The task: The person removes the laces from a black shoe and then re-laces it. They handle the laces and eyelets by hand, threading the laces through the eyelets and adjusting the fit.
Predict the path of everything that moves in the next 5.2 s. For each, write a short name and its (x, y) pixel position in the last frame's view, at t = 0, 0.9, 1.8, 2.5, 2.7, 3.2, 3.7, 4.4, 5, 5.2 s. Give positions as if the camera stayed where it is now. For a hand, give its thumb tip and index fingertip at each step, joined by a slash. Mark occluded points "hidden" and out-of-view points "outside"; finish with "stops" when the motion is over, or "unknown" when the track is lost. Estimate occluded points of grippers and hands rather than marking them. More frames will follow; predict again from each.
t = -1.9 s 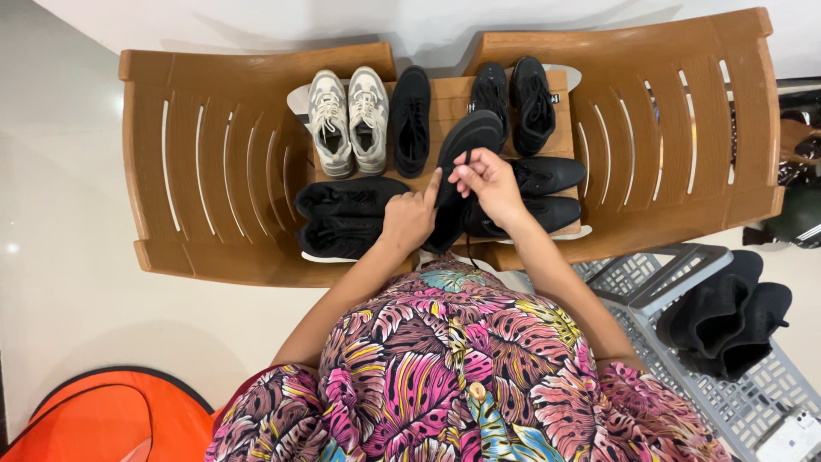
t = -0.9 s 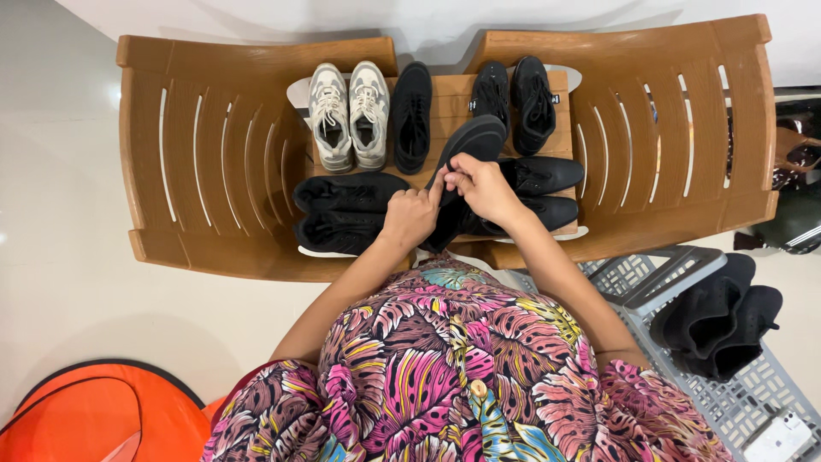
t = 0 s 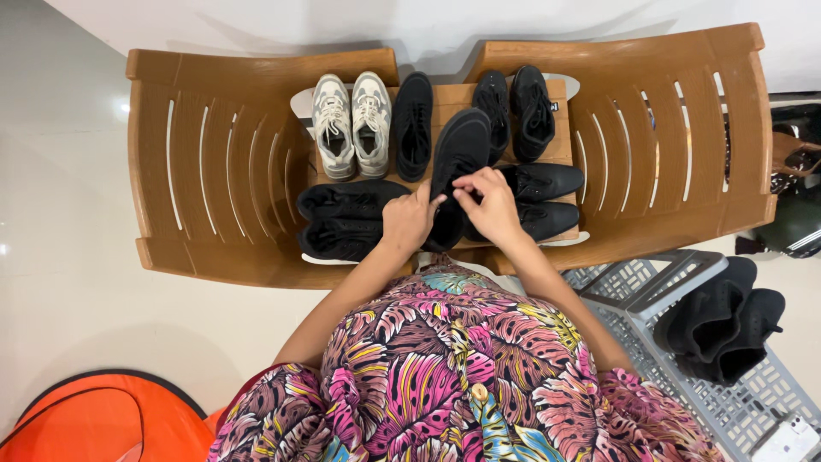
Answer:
black lace-up sneaker: (457, 172) (429, 170) (433, 157) (438, 155) (438, 157) (444, 165) (426, 166) (444, 179) stops
black shoelace: (457, 182) (486, 207) (434, 176) (442, 175) (445, 176) (448, 189) (490, 186) (469, 179) (436, 186) (433, 182)
left hand: (443, 198)/(429, 181) (417, 186)/(405, 180) (415, 194)/(405, 175) (418, 187)/(408, 170) (421, 192)/(409, 173) (432, 199)/(419, 181) (406, 192)/(399, 171) (422, 199)/(418, 188) stops
right hand: (457, 193)/(457, 184) (569, 203)/(565, 227) (442, 228)/(444, 224) (454, 206)/(467, 195) (452, 207)/(467, 196) (448, 220)/(447, 214) (545, 179)/(537, 170) (484, 177)/(488, 166) (436, 184)/(437, 172) (433, 183)/(434, 176)

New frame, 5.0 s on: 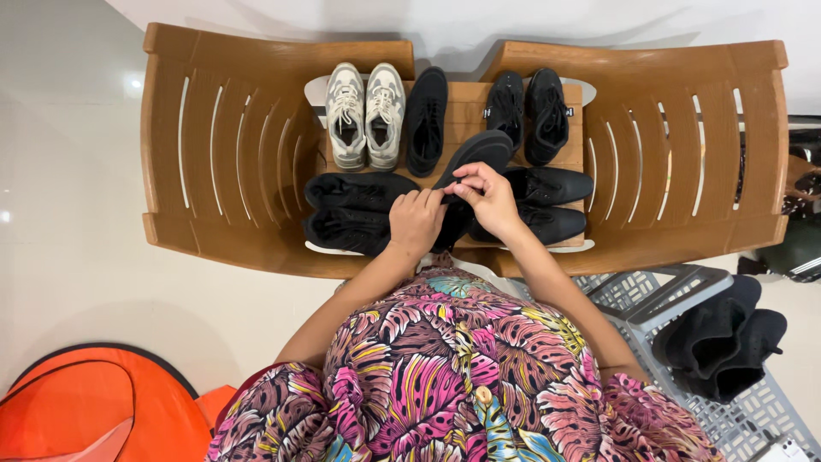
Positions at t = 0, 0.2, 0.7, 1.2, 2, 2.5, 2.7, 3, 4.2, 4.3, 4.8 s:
black lace-up sneaker: (467, 180) (467, 180) (465, 175) (463, 173) (463, 162) (463, 167) (466, 166) (474, 166) (461, 158) (466, 159) (427, 163)
black shoelace: (455, 189) (453, 185) (458, 186) (465, 184) (465, 171) (467, 175) (467, 177) (473, 175) (461, 174) (464, 174) (473, 177)
left hand: (445, 206)/(442, 195) (446, 204)/(443, 193) (442, 198)/(437, 189) (440, 195)/(434, 187) (438, 194)/(432, 185) (443, 201)/(439, 188) (443, 202)/(439, 188) (447, 204)/(445, 191) (437, 195)/(431, 184) (439, 196)/(433, 185) (411, 184)/(405, 181)
right hand: (456, 187)/(457, 175) (452, 186)/(454, 179) (464, 200)/(455, 188) (457, 209)/(462, 212) (468, 195)/(473, 183) (468, 194)/(467, 191) (466, 199)/(466, 193) (470, 189)/(468, 185) (462, 210)/(468, 196) (458, 207)/(464, 195) (554, 191)/(547, 198)

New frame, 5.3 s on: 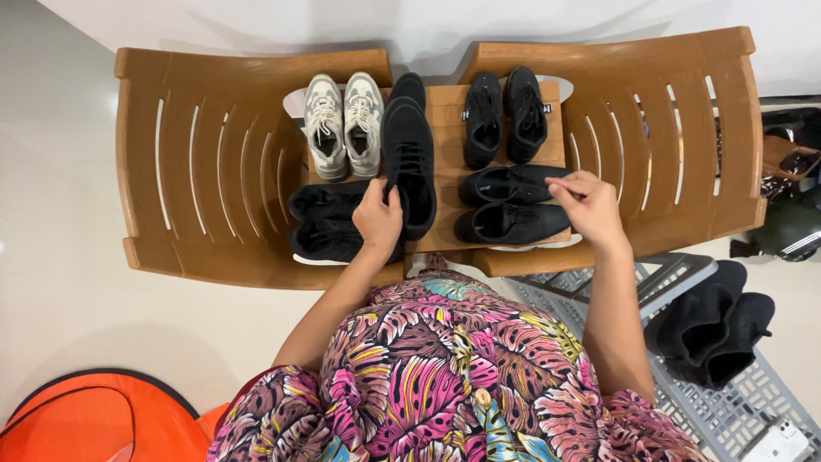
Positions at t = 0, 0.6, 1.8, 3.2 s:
black lace-up sneaker: (409, 166) (425, 158) (445, 183) (431, 202)
black shoelace: (464, 177) (475, 165) (458, 176) (431, 193)
left hand: (393, 186)/(387, 186) (408, 182)/(403, 182) (429, 205)/(424, 206) (423, 210)/(415, 210)
right hand: (552, 189)/(550, 180) (587, 156)/(589, 153) (472, 180)/(476, 175) (445, 216)/(442, 212)

